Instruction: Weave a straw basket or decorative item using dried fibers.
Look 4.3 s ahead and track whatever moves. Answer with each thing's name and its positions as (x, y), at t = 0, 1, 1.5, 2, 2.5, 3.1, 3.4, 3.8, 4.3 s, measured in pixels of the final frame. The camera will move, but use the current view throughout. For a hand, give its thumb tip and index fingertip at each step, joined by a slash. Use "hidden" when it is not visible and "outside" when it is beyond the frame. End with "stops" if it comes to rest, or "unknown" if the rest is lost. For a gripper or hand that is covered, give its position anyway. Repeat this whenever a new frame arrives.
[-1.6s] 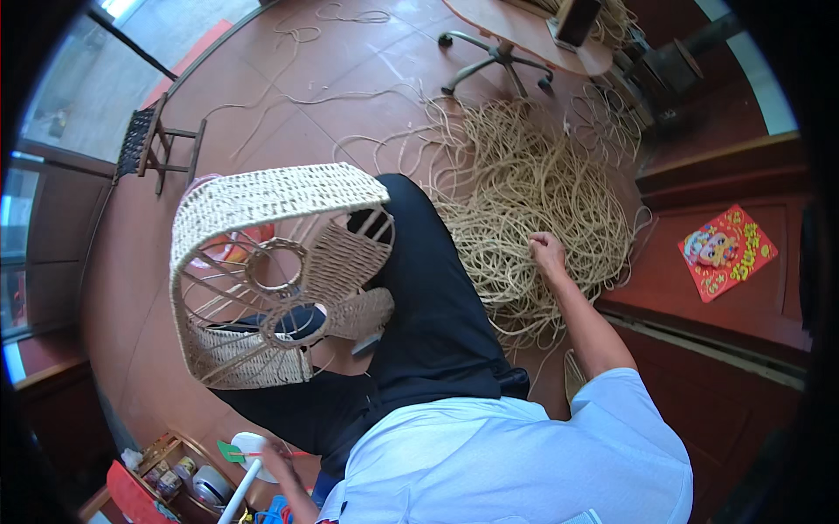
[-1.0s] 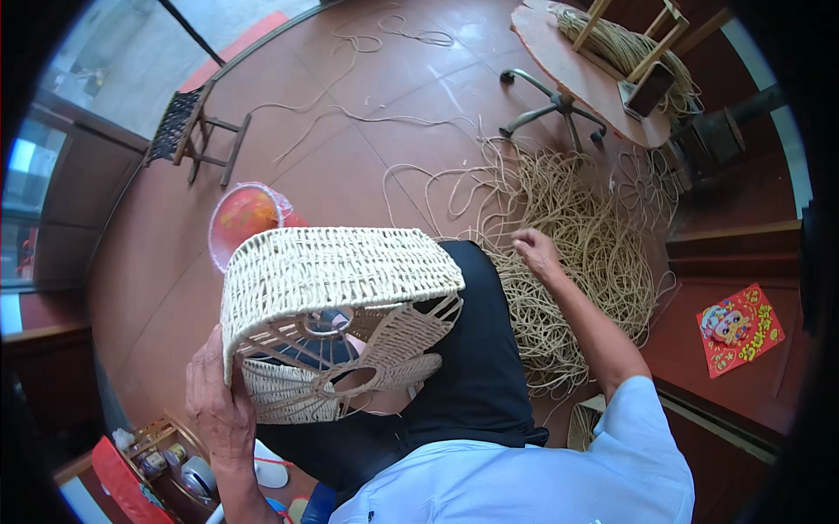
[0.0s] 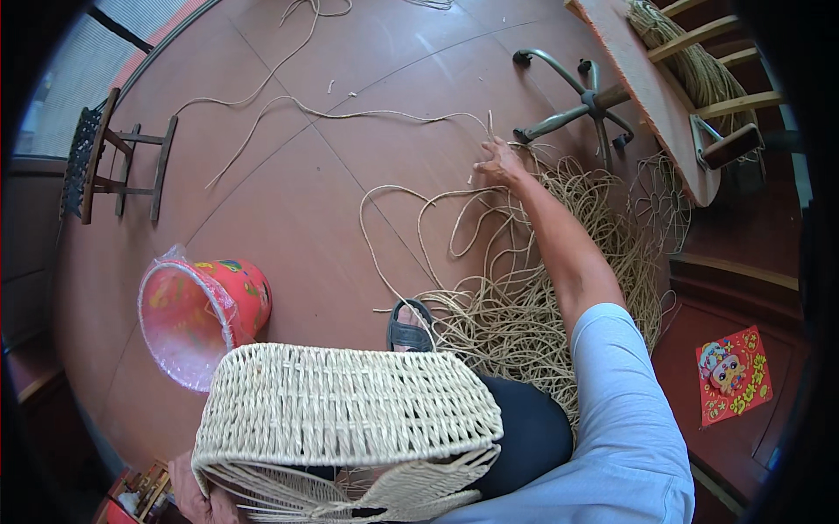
woven straw basket: (343, 426) (338, 441) (340, 429) (358, 398) (351, 381) (340, 373) (355, 449) (354, 462) (354, 462)
long straw cord: (354, 114) (386, 242) (542, 360) (548, 358) (477, 325) (469, 286) (480, 280) (554, 502) (401, 440)
left hand: (210, 476)/(202, 454) outside outside outside (262, 505)/(250, 497) (247, 485)/(227, 475) outside outside unknown
right hand: (471, 168)/(482, 145) (488, 347)/(485, 343) (541, 350)/(531, 342) (575, 427)/(552, 426) (528, 399)/(500, 381) (520, 358)/(481, 339) (567, 364)/(535, 352) (583, 510)/(584, 517) (636, 280)/(633, 272)

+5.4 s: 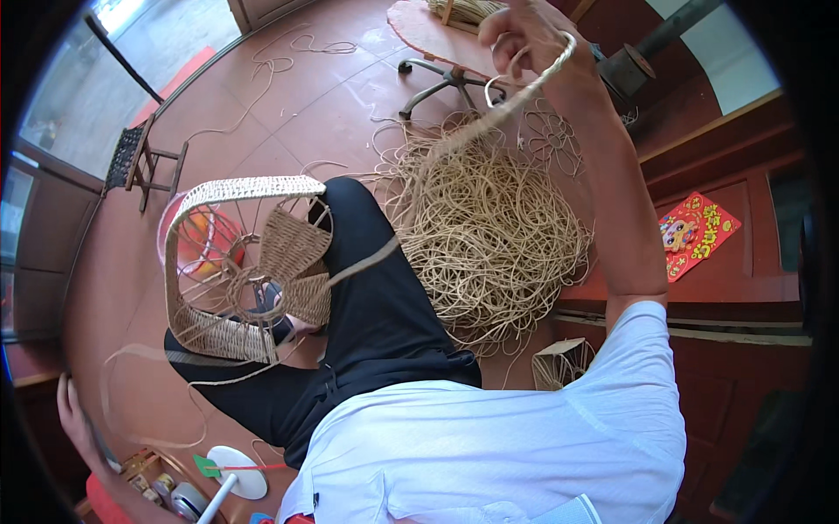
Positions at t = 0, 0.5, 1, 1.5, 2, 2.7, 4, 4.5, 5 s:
woven straw basket: (249, 266) (249, 266) (249, 266) (249, 266) (249, 266) (249, 266) (249, 266) (228, 269) (226, 272)
long straw cord: (439, 155) (292, 268) (130, 273) (151, 251) (147, 311) (106, 402) (235, 427) (189, 392) (187, 389)
left hand: (78, 472)/(72, 463) (279, 341)/(316, 336) (62, 444)/(68, 441) (231, 414)/(227, 405) (182, 436)/(178, 426) (73, 471)/(80, 469) (263, 359)/(251, 339) (204, 302)/(200, 297) (209, 295)/(201, 289)
right hand: outside (270, 174)/(262, 158) (387, 76)/(379, 81) (374, 134)/(385, 158) (383, 125)/(391, 146) (342, 158)/(355, 179) (269, 346)/(278, 343) (226, 278)/(223, 272) (224, 283)/(230, 275)

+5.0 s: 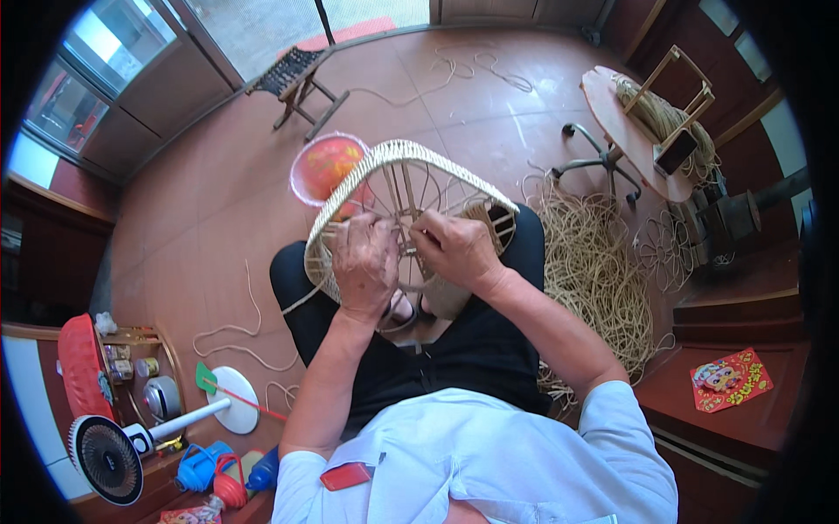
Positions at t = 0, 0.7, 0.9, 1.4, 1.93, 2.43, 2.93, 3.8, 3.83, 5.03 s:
long straw cord: (308, 293) (321, 281) (323, 280) (319, 284) (330, 218) (323, 226) (319, 227) (322, 227) (322, 228) (361, 265)
left hand: (392, 234)/(391, 224) (426, 226)/(427, 221) (427, 225)/(425, 219) (413, 245)/(413, 235) (409, 219)/(407, 204) (423, 216)/(410, 216) (411, 225)/(404, 229) (411, 235)/(411, 227) (411, 237)/(411, 229) (334, 283)/(334, 284)
right hand: (417, 233)/(426, 230) (444, 209)/(450, 204) (448, 211)/(448, 204) (447, 232)/(453, 226) (434, 225)/(438, 218) (436, 238)/(437, 228) (429, 235)/(434, 229) (429, 238)/(427, 228) (429, 240)/(426, 229) (439, 245)/(430, 233)

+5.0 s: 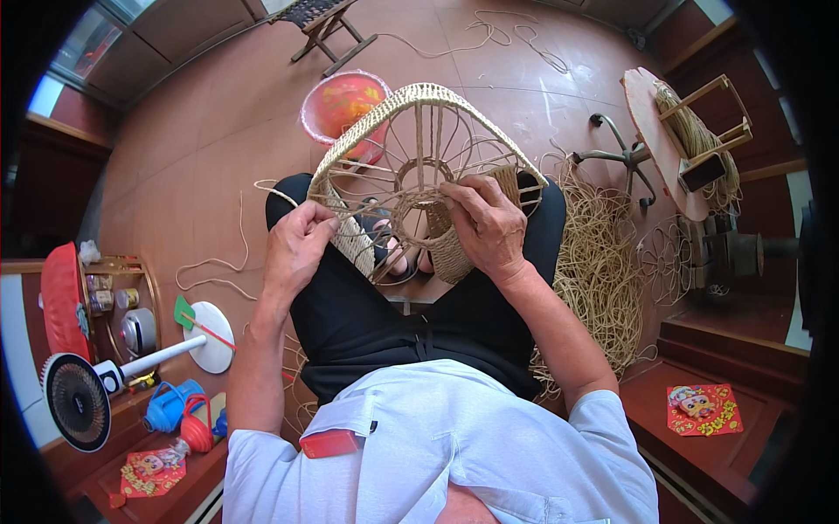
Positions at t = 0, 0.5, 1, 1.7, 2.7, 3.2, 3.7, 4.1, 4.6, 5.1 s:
long straw cord: (367, 207) (364, 208) (361, 200) (296, 224) (583, 255) (469, 336) (397, 324) (323, 296) (290, 295) (355, 283)
left hand: (334, 223)/(333, 223) (327, 222)/(325, 223) (330, 203)/(319, 207) (387, 164)/(405, 164) (429, 251)/(435, 238) (255, 271)/(257, 266) (235, 265)/(231, 265) (198, 250)/(192, 253) (150, 221)/(145, 226) (201, 273)/(203, 247)
right hand: (455, 200)/(448, 185) (433, 200)/(434, 189) (405, 194)/(418, 190) (401, 186)/(401, 122) (718, 251)/(721, 250) (712, 349)/(708, 356) (688, 352)/(693, 352) (432, 206)/(431, 198) (399, 181)/(398, 167) (398, 180)/(394, 157)

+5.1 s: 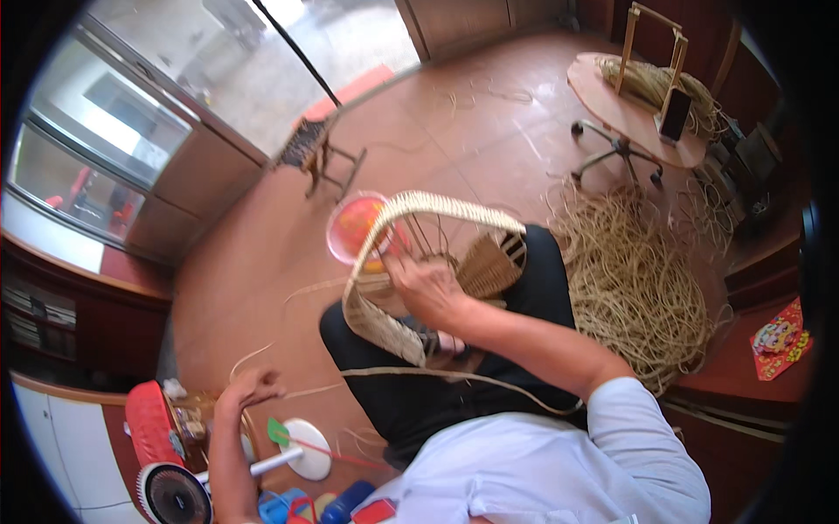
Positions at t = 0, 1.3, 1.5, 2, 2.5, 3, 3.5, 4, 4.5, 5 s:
woven straw basket: (426, 272) (414, 277) (417, 275) (413, 278) (411, 276) (404, 281) (413, 282) (420, 273) stops
long straw cord: (413, 372) (470, 403) (471, 403) (477, 402) (492, 387) (479, 389) (495, 390) (539, 310) (497, 325) (629, 238)
left hand: (275, 396)/(272, 375) (428, 279)/(426, 268) (428, 279)/(427, 269) (446, 279)/(449, 262) (456, 276)/(461, 257) (457, 275)/(457, 260) (456, 276)/(458, 258) (463, 266)/(465, 253) (447, 271)/(446, 269) (461, 266)/(457, 258)
right hand: (406, 280)/(395, 262) (446, 253)/(440, 220) (437, 257)/(425, 213) (524, 233)/(515, 206) (599, 228)/(592, 202) (470, 239)/(458, 224) (535, 257)/(520, 252) (720, 223)/(721, 218) (466, 267)/(455, 258) unknown

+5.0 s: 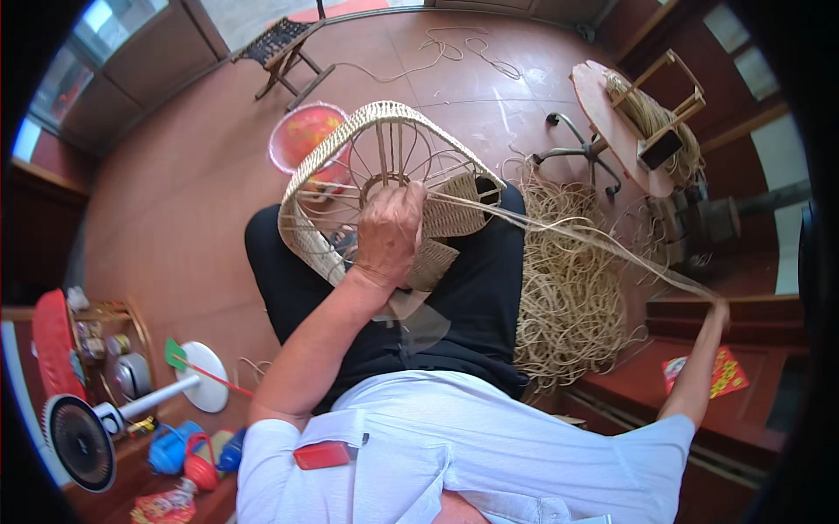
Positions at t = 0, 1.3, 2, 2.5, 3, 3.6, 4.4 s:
long straw cord: (564, 231) (547, 269) (373, 205) (235, 272) (361, 225) (374, 236) (300, 302)
left hand: (415, 203)/(415, 194) (404, 186)/(411, 169) (340, 209)/(334, 195) (89, 375)/(90, 383) (323, 242)/(318, 217) (329, 258)/(320, 233) (90, 377)/(98, 378)
right hand: (721, 289)/(719, 287) (604, 242)/(597, 240) (409, 212)/(410, 197) (394, 202)/(404, 198) (406, 197)/(415, 196) (409, 195)/(420, 190) (409, 190)/(424, 186)

